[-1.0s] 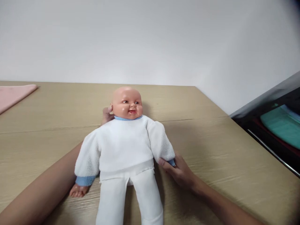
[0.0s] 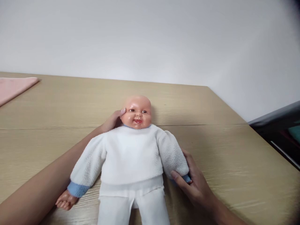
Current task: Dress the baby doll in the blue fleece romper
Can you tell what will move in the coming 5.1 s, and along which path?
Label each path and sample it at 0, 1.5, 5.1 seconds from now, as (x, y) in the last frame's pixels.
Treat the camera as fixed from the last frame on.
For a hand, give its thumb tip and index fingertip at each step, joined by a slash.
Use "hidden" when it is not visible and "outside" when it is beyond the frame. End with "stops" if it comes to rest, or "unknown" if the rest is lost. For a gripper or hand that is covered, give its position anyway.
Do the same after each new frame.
baby doll in white outfit: (132, 172) (133, 169) (133, 155)
left hand: (124, 107)/(139, 113) (131, 117)/(134, 109) unknown

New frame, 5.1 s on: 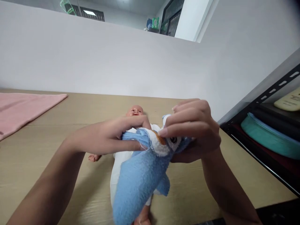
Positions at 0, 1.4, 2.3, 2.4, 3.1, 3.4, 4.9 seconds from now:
blue fleece romper: (145, 166) (136, 128) (137, 125) (137, 122) (138, 129) (140, 129) (140, 132)
left hand: (147, 147)/(148, 140) (131, 114)/(134, 109) unknown
right hand: (156, 151)/(158, 122) (151, 130)/(144, 108) (156, 111)/(161, 106) (158, 112)/(162, 107) (165, 110)/(161, 99) (152, 128)/(147, 112) (152, 129)/(156, 121)

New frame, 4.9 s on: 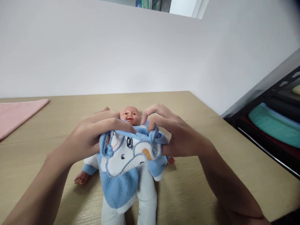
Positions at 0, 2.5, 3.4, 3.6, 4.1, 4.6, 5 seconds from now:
blue fleece romper: (129, 159) (133, 136) (143, 131) (142, 143) outside outside outside
right hand: (146, 149)/(152, 139) (136, 127)/(129, 125) (141, 122)/(139, 118) (141, 143)/(142, 139) outside outside outside/(119, 202)

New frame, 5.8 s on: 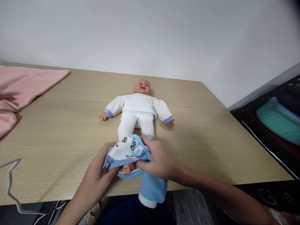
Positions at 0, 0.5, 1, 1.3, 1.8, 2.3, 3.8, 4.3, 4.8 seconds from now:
blue fleece romper: (136, 164) (136, 149) (138, 147) (135, 150) (142, 151) (148, 149) (146, 136) (149, 139) (152, 155)
left hand: (122, 159)/(122, 150) (122, 150)/(125, 139) (118, 144)/(123, 138) (115, 130)/(115, 136) (135, 141)/(140, 120) (150, 130)/(153, 134) (144, 128)/(149, 132) (156, 138)/(153, 137) (147, 149)/(155, 140)
right hand: (136, 162)/(137, 152) (136, 148)/(134, 143) (135, 141)/(136, 138) (144, 137)/(154, 142) (155, 133)/(156, 143) (159, 141)/(150, 141) (163, 139)/(154, 135) (158, 133)/(158, 129) (158, 157)/(152, 148)

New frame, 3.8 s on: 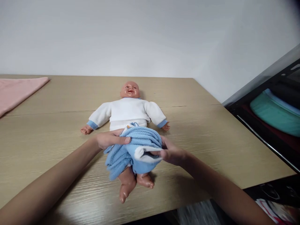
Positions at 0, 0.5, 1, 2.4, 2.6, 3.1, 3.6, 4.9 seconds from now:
blue fleece romper: (135, 150) (140, 152) (145, 171) (146, 165) (146, 159) (141, 154) (142, 152) (134, 139)
left hand: (132, 141)/(140, 143) (147, 152)/(145, 149) (138, 164)/(148, 151) (147, 172)/(162, 144) (144, 168)/(151, 155) (146, 167)/(147, 159) (143, 161)/(144, 146) (115, 135)/(115, 132)
right hand: (153, 155)/(145, 147) (150, 144)/(149, 138) (151, 173)/(144, 163) (157, 173)/(163, 164) (158, 165)/(160, 149) (157, 158)/(153, 148) (159, 142)/(157, 143) (149, 120)/(150, 123)

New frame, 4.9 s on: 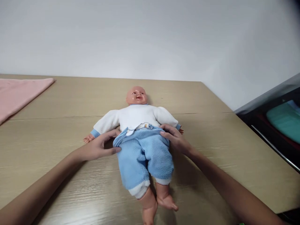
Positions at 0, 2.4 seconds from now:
blue fleece romper: (143, 153) (139, 147)
left hand: (123, 148)/(122, 143) (118, 132)/(117, 132)
right hand: (159, 132)/(159, 134) (160, 126)/(156, 128)

